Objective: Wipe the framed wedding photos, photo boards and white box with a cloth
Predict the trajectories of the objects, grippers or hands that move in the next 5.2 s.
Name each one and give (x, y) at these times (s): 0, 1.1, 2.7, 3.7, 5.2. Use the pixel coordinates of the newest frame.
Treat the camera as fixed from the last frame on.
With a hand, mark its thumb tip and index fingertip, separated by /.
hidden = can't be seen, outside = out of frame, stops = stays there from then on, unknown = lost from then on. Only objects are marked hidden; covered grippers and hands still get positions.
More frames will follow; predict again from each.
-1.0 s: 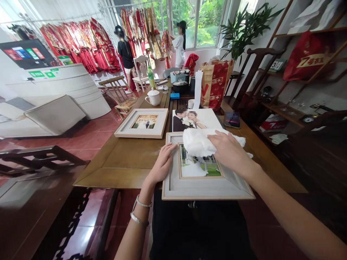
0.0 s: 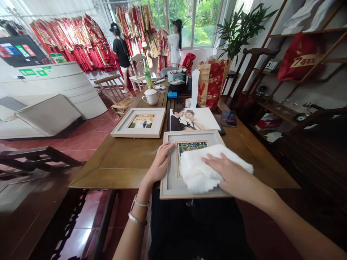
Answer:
white cloth: (209, 168) (205, 150) (182, 203) (197, 178) (217, 142)
right hand: (227, 181)/(202, 162) (212, 151)/(201, 147) (192, 210)/(171, 192) (208, 181)/(191, 178) (227, 150)/(207, 141)

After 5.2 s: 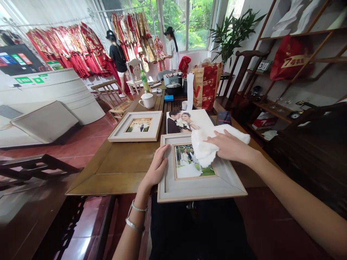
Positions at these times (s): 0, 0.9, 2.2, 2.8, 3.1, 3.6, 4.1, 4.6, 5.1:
white cloth: (213, 143) (207, 136) (198, 162) (178, 211) (204, 187) (195, 145) (219, 189) (208, 135) (228, 194)
right hand: (222, 150)/(203, 143) (210, 144)/(198, 134) (211, 175)/(186, 164) (200, 232)/(169, 218) (222, 199)/(192, 186) (207, 152)/(188, 142) (248, 196)/(212, 183) (217, 146)/(201, 135) (253, 198)/(219, 185)

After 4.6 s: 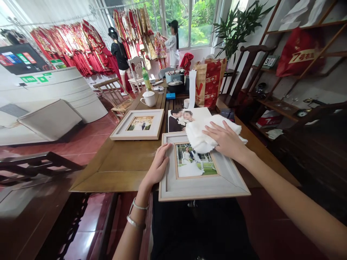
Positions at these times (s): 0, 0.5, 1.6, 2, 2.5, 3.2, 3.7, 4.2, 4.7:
white cloth: (210, 134) (231, 195) (207, 175) (190, 140) (191, 145) (184, 204) (193, 141) (199, 208) (201, 170)
left hand: (168, 157)/(174, 145) (168, 157)/(174, 145) (168, 157)/(173, 146) (167, 157)/(174, 156) (167, 157)/(172, 150) (167, 157)/(171, 144) stops
right hand: (220, 145)/(203, 134) (257, 200)/(222, 185) (222, 178)/(201, 178) (202, 145)/(181, 139) (197, 154)/(181, 148) (206, 214)/(176, 208) (196, 151)/(183, 140) (227, 228)/(187, 214) (211, 180)/(195, 173)

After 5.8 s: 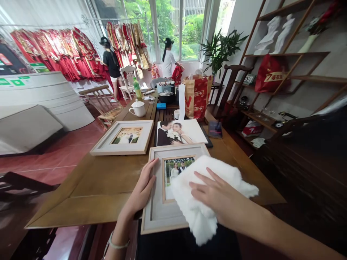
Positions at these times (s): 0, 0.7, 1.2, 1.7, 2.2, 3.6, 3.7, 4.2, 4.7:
white cloth: (206, 194) (211, 179) (206, 148) (228, 183) (213, 165) (170, 151) (170, 152) (209, 162) (211, 171)
framed wedding photo of couple in green garden: (183, 182) (184, 174) (184, 176) stops
right hand: (217, 202)/(194, 199) (196, 196)/(195, 201) (206, 156)/(196, 155) (220, 201)/(211, 205) (221, 181)/(195, 167) (171, 161)/(159, 158) (175, 163)/(159, 159) (218, 174)/(194, 159) (218, 185)/(193, 169)

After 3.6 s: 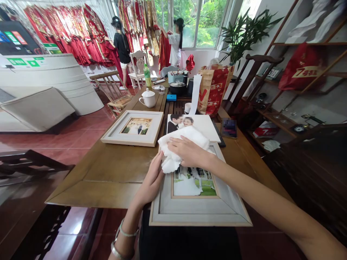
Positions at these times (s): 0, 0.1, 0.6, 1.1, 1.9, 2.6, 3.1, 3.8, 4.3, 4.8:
white cloth: (182, 147) (181, 148) (223, 163) (224, 173) (210, 218) (224, 212) (220, 151) (235, 190) (219, 162) (203, 163)
right hand: (182, 157)/(169, 152) (185, 159)/(170, 154) (232, 177)/(206, 158) (232, 189)/(205, 168) (228, 234)/(193, 207) (235, 218)/(206, 203) (220, 162)/(207, 148) (244, 203)/(216, 179) (229, 177)/(204, 160) unknown

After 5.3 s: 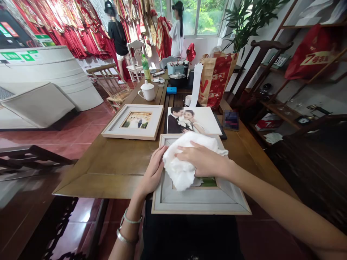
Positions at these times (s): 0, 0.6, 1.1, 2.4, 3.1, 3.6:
white cloth: (189, 157) (192, 135) hidden (206, 140) (236, 199) (215, 145)
right hand: (190, 169)/(178, 166) (196, 145)/(179, 137) unknown

